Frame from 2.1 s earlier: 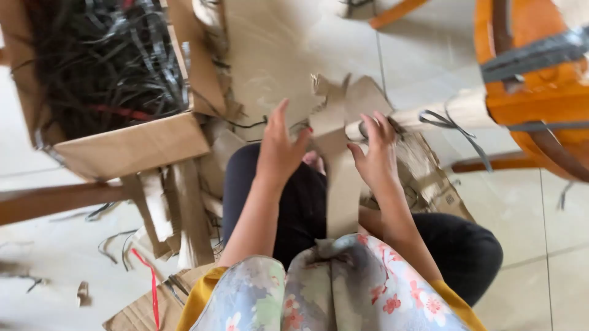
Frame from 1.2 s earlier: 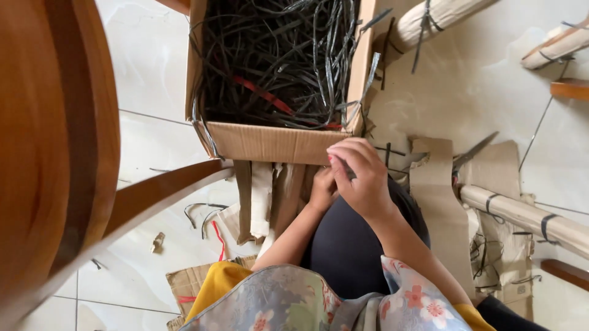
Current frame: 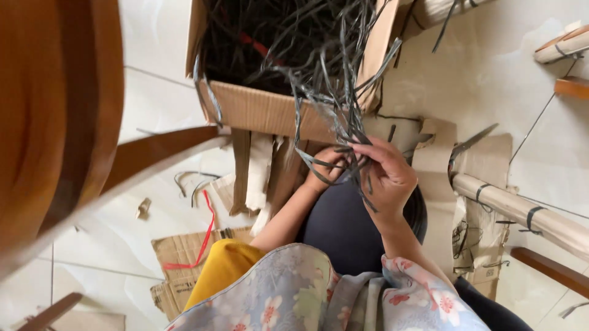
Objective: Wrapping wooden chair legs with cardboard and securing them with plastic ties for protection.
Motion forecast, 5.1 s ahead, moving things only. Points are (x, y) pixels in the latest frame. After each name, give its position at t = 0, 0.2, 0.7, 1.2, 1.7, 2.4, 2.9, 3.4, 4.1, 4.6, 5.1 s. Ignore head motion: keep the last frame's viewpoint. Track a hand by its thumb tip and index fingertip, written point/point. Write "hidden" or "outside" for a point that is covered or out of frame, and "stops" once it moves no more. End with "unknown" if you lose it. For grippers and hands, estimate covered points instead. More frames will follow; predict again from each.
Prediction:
bunch of black plastic ties: (339, 124) (337, 152) (264, 160) (282, 211) (454, 321) (503, 223) (483, 219) (490, 209) (486, 225) (471, 227) (471, 227)
bundle of cardboard strips: (267, 175) (267, 175) (239, 173) (263, 228) (368, 290) (484, 168) (483, 146) stops
left hand: (345, 157)/(349, 158) (328, 200)/(333, 201) (247, 212)/(219, 195) (274, 322)/(231, 268) outside outside/(498, 275) (531, 285)/(521, 256) (556, 295)/(556, 279) (543, 323)/(544, 322) outside (448, 329)/outside
right hand: (363, 147)/(353, 145) (347, 187)/(349, 185) (243, 195)/(250, 197) (256, 288)/(286, 261) outside (493, 289)/(496, 274) (525, 289)/(529, 286) (519, 291)/(526, 289) outside outside outside

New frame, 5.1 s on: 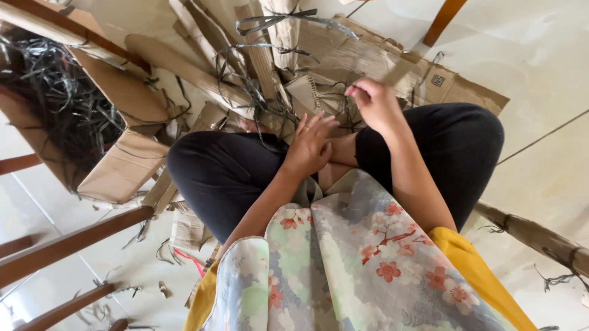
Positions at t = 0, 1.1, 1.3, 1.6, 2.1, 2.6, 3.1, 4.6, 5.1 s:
wide corrugated cardboard strip: (308, 97) (347, 97) (351, 88) (368, 91) (365, 35) (333, 85) (363, 69) (429, 108) (424, 89)
single black plastic tie: hidden (404, 32) (431, 72) (436, 59) (465, 13) (356, 45) (356, 56) (425, 108) hidden
left hand: (327, 145)/(337, 123) (303, 136)/(280, 114) (298, 130)/(286, 104) (332, 113)/(312, 78) (333, 105)/(335, 91) (332, 126)/(323, 114) (318, 119)/(330, 115) (391, 97)/(403, 102) (293, 134)/(308, 124)
right hand: (351, 93)/(352, 92) (394, 81)/(405, 72) (403, 74)/(416, 74) (398, 86)/(406, 92) (370, 89)/(390, 37) (366, 63)/(366, 66) (417, 46)/(388, 44) (425, 128)/(431, 114) (423, 95)/(442, 80)

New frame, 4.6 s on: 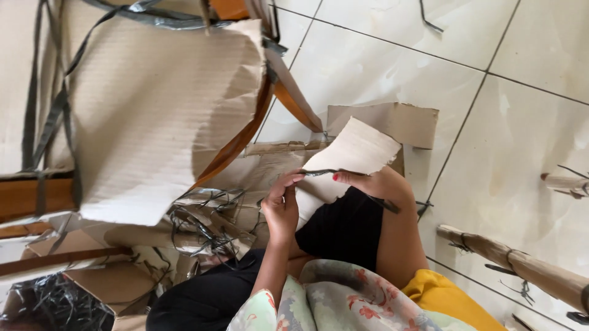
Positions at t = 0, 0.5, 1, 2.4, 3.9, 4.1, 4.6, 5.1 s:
wooden chair partly wrapped in cardboard: (147, 110) (147, 110) (147, 110) (159, 116) (181, 112) (187, 116) (217, 119) (209, 129)
wide corrugated cardboard strip: (342, 164) (332, 152) (302, 152) (314, 96) (288, 161) (288, 160) (277, 159) (269, 167)
left hand: (294, 179)/(303, 179) (269, 228)/(276, 214) (298, 196)/(262, 176) (286, 185)/(235, 179) (234, 189)/(167, 171) (237, 189)/(167, 170) (305, 206)/(296, 174) (321, 206)/(324, 179)
right hand: (339, 183)/(340, 170) (327, 160)/(333, 145) (300, 165)/(309, 163) (302, 107)/(309, 88) (311, 124)/(300, 113) (312, 130)/(304, 114) (287, 136)/(291, 142) (276, 144)/(282, 134)

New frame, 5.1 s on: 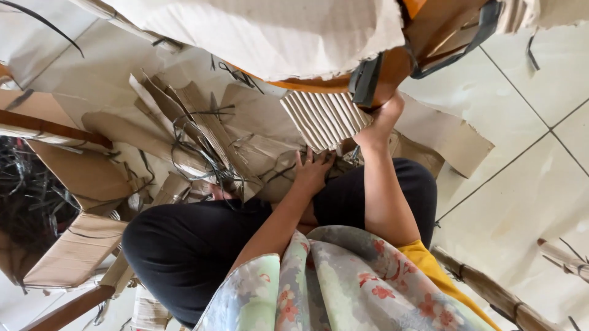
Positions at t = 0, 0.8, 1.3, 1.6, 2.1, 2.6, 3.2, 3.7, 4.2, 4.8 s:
wide corrugated cardboard strip: (324, 118) (304, 111) (316, 109) (323, 113) (332, 112) (342, 104) (342, 96) (340, 97) (338, 97) (341, 102)
left hand: (319, 180)/(334, 157) (312, 183)/(317, 171) (313, 134)/(270, 88) (322, 144)/(309, 136) (313, 136)/(302, 124) (350, 116)/(325, 96) (354, 109)/(316, 80) (355, 108)/(313, 81) (345, 120)/(310, 96) (340, 133)/(315, 103)
right hand: (345, 98)/(358, 92) (315, 100)/(352, 91) (331, 109)/(342, 113) (334, 110)/(354, 117) (349, 107)/(369, 109) (355, 103)/(370, 104) (348, 91)/(355, 96) (353, 93)/(369, 94) (325, 102)/(348, 99) (316, 98)/(357, 108)

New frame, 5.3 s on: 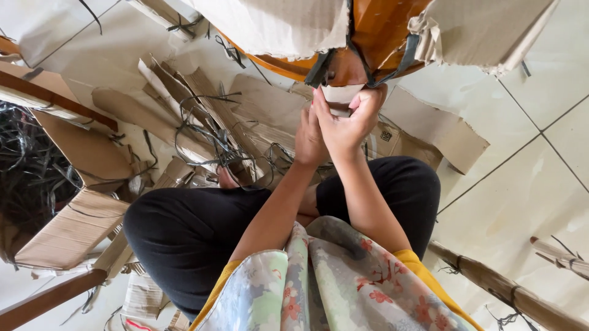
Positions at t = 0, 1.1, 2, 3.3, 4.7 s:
wide corrugated cardboard strip: (341, 97) (337, 106) (338, 100) (345, 95) (368, 106)
single black plastic tie: hidden (338, 127) (347, 119) (316, 149) (348, 130)
left hand: (337, 131)/(317, 98) (342, 127)/(314, 99) (331, 126)/(315, 97) (337, 116)/(344, 116) (369, 113)/(374, 109)
right hand: (318, 83)/(353, 107) (362, 108)/(372, 94) (327, 102)/(358, 83) (318, 86)/(361, 70) (358, 128)/(362, 124)

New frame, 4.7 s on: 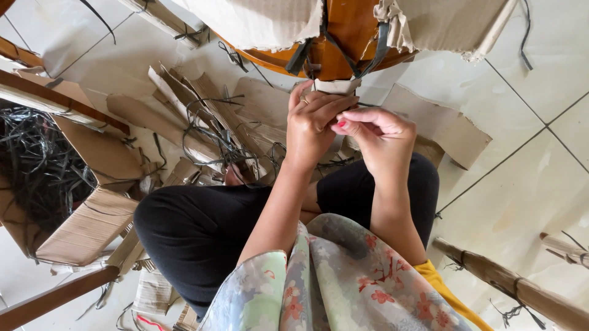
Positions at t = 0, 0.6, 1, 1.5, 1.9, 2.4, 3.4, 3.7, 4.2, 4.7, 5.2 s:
single black plastic tie: (333, 120) (337, 94) (334, 91) (343, 96) (336, 95) (343, 96) (343, 100) (338, 100) (344, 97) (334, 96) (334, 96)
left hand: (352, 103)/(357, 98) (349, 105)/(342, 107) (337, 96)/(338, 97) (338, 110)/(320, 87) (341, 101)/(337, 101) (348, 116)/(340, 101) (339, 114)/(347, 118) (327, 111)/(342, 118) (323, 111)/(338, 122) (307, 117)/(306, 118) (298, 115)/(306, 118)
right hand: (342, 118)/(346, 114) (356, 107)/(350, 106) (355, 99)/(342, 101) (349, 107)/(348, 114) (357, 96)/(349, 111) (370, 99)/(361, 113) (362, 97)/(352, 100) (351, 94)/(352, 92) (394, 88)/(381, 89) (395, 78)/(393, 79) (377, 75)/(382, 73)

